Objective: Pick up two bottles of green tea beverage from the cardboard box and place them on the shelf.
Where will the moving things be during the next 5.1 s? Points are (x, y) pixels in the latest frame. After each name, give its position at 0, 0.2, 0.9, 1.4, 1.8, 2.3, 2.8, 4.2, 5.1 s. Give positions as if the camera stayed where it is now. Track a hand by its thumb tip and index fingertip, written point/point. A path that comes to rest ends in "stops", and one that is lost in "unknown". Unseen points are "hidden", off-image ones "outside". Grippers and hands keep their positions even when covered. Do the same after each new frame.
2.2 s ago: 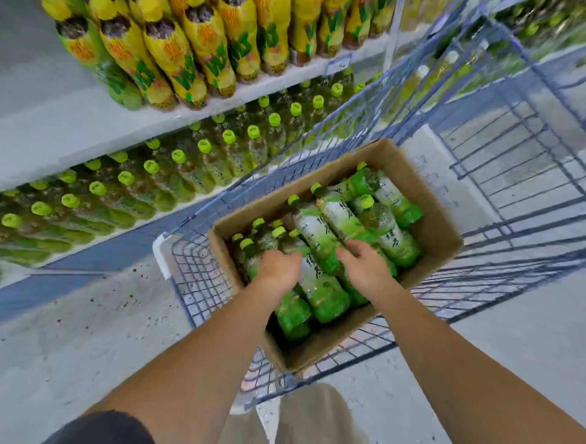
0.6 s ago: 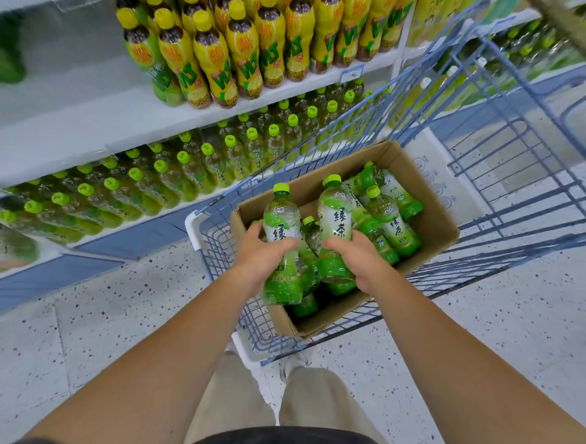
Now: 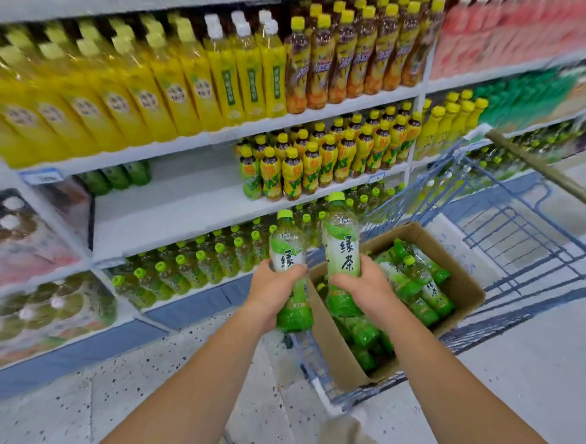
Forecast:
green tea bottle: (289, 271) (189, 260) (88, 194) (128, 198) (144, 194) (149, 190) (148, 173) (146, 164) (146, 167)
green tea bottle: (342, 255) (255, 238) (134, 183) (162, 195) (163, 196) (174, 189) (171, 169) (166, 156) (164, 163)
left hand: (306, 265)/(292, 262) (232, 253)/(226, 251) (140, 202)/(129, 197) (159, 202)/(147, 195) (166, 189)/(155, 182) (167, 192)/(157, 181) (161, 176)/(157, 177) (162, 168)/(152, 176) (160, 179)/(157, 175)
right hand: (328, 277)/(334, 261) (266, 246)/(274, 243) (163, 196)/(166, 193) (181, 205)/(179, 198) (177, 196)/(177, 187) (180, 186)/(180, 179) (178, 169)/(180, 162) (176, 164)/(175, 155) (175, 168)/(184, 165)

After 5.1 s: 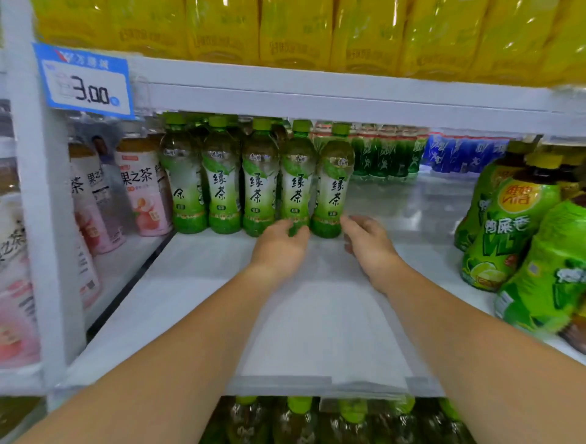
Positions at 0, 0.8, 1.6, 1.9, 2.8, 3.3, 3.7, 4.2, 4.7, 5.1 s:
left hand: (304, 227)/(294, 224) outside/(456, 264) unknown

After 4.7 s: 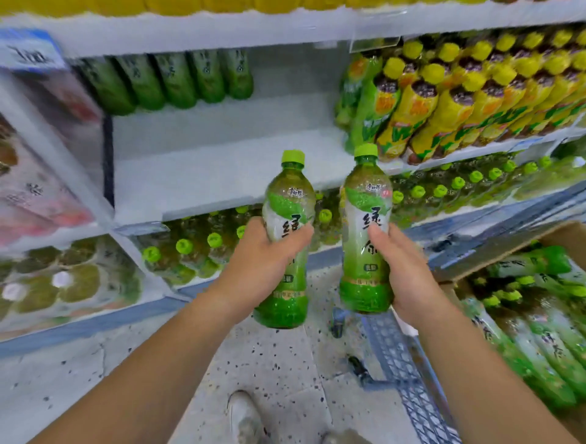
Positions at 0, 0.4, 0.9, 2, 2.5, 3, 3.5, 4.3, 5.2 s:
green tea bottle: (287, 240) (272, 165) (276, 114) (270, 65) (265, 46) (267, 46) (267, 44) (268, 44) (269, 73)
green tea bottle: (366, 229) (325, 154) (313, 111) (306, 62) (302, 45) (299, 43) (299, 42) (299, 41) (295, 71)
left hand: (316, 226)/(307, 228) (291, 160)/(273, 146) (295, 124)/(279, 106) (280, 94)/(263, 88) (276, 78)/(263, 76) (272, 78)/(260, 82) (272, 77)/(260, 86) (270, 80)/(260, 82) (277, 131)/(267, 126)
right hand: (364, 224)/(358, 216) (308, 159)/(318, 142) (299, 122)/(306, 105) (298, 84)/(303, 73) (295, 69)/(298, 56) (296, 74)/(298, 63) (296, 73)/(295, 64) (296, 71)/(299, 62) (307, 132)/(310, 129)

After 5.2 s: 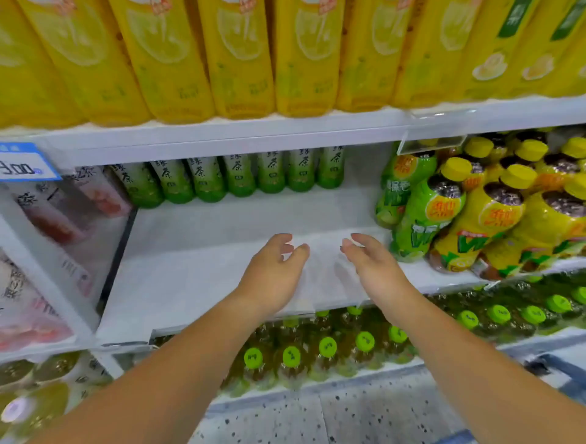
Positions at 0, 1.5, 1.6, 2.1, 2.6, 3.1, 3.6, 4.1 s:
left hand: (303, 240)/(293, 230) outside outside outside outside outside unknown
right hand: (343, 240)/(347, 234) outside outside outside outside outside unknown

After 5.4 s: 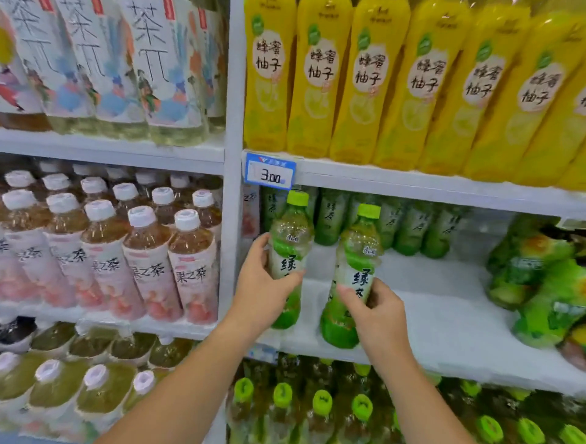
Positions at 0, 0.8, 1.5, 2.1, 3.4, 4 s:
green tea bottle: (288, 260) (277, 246) (274, 217) (274, 215) (273, 213) (275, 219)
green tea bottle: (353, 276) (333, 262) (312, 224) (306, 220) (303, 217) (306, 223)
left hand: (303, 273)/(282, 235) (285, 267)/(261, 246) (278, 238)/(264, 225) (278, 241)/(271, 234) (275, 238)/(272, 233) (283, 242)/(282, 240)
right hand: (339, 287)/(344, 288) (322, 284)/(328, 268) (305, 242)/(310, 235) (301, 244)/(305, 235) (299, 241)/(310, 228) (314, 246)/(318, 238)

